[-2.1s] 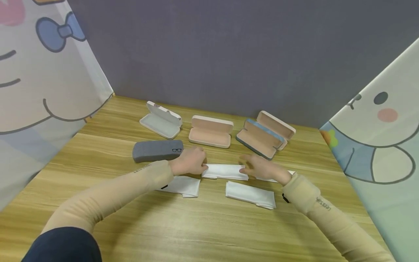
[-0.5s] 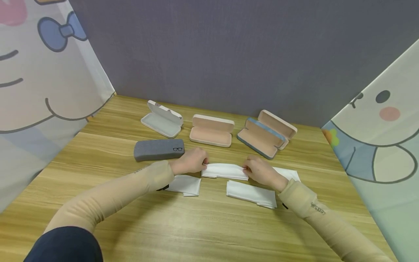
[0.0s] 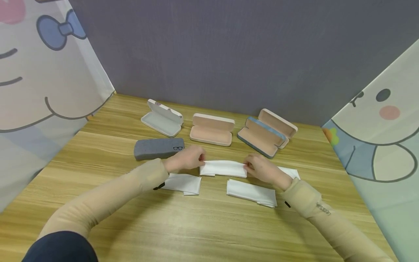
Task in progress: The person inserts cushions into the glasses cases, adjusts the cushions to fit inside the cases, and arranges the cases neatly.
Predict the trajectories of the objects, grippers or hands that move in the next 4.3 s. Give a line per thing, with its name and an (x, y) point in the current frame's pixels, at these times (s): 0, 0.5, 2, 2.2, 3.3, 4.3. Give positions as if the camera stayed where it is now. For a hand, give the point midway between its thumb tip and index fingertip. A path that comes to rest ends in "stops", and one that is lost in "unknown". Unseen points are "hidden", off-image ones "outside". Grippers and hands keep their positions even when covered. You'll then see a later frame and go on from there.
folded white cloth: (223, 168) (222, 159) (213, 134) stops
left hand: (202, 166) (200, 156) (191, 128) stops
right hand: (245, 169) (245, 161) (235, 135) (234, 134) (230, 136) (230, 138)

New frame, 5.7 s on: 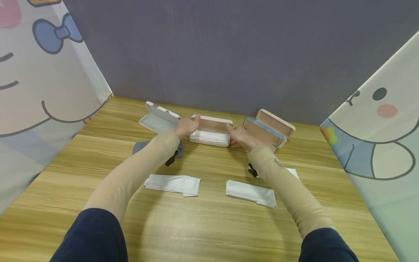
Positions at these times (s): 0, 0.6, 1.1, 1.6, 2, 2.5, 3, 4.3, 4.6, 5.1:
left hand: (194, 118) (192, 117) (192, 117) (195, 118) (195, 120) (195, 121) (195, 122) (191, 128) (193, 128) (190, 125)

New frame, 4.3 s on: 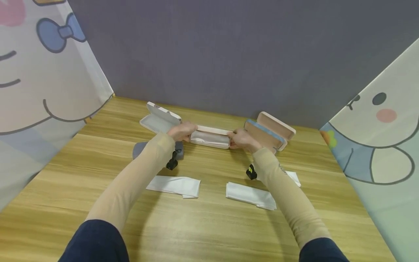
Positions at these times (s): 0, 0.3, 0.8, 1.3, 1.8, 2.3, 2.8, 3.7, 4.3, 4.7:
pale pink glasses case: (211, 137) (211, 137) (211, 137) (211, 137) (211, 137) (211, 137) (211, 137) (211, 137) (214, 142) (218, 147)
left hand: (193, 129) (194, 129) (191, 126) (192, 126) (192, 128) (193, 128) (193, 128) (191, 138) (193, 142) (197, 150)
right hand: (228, 134) (230, 133) (228, 134) (229, 133) (225, 138) (226, 139) (227, 140) (226, 143) (231, 145) (235, 150)

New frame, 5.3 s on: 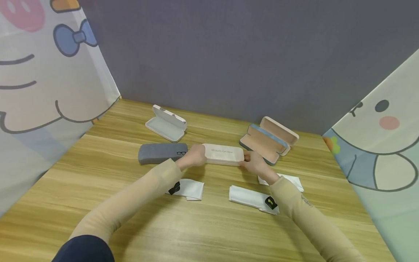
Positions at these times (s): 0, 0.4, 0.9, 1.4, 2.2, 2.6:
left hand: (203, 159) (202, 164) (201, 169) (200, 170) (170, 120) (158, 109)
right hand: (241, 160) (241, 163) (239, 168) (240, 169) (232, 141) (215, 126)

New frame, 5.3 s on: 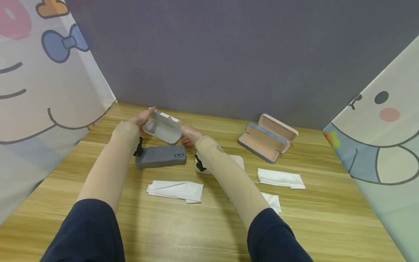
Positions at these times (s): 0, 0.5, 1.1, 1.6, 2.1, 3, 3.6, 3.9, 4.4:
white patterned glasses case: (164, 127) (176, 129) (196, 130) (204, 132) (209, 133) stops
left hand: (147, 110) (157, 119) (178, 119) (188, 120) (194, 121) (188, 115) (177, 114) (166, 125) (155, 159)
right hand: (177, 128) (192, 127) (212, 127) (222, 128) (228, 127) (234, 125) (225, 125) (215, 127) (201, 155)

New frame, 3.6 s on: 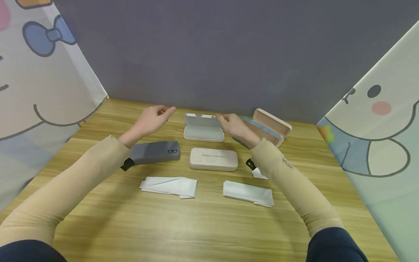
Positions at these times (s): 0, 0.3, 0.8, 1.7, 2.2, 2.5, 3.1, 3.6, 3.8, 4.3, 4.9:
folded white cloth: (169, 186) (169, 186) (169, 186) (169, 186) (169, 186) (169, 186) (172, 183) (180, 175) (184, 167) (194, 148) (198, 134)
left hand: (169, 110) (157, 121) (147, 156) (148, 178) (145, 184) (146, 184) (147, 180) (152, 174) (155, 167) (165, 144) (173, 130)
right hand: (219, 121) (208, 123) (194, 152) (195, 187) (194, 190) (193, 191) (195, 187) (203, 178) (208, 169) (218, 151) (221, 135)

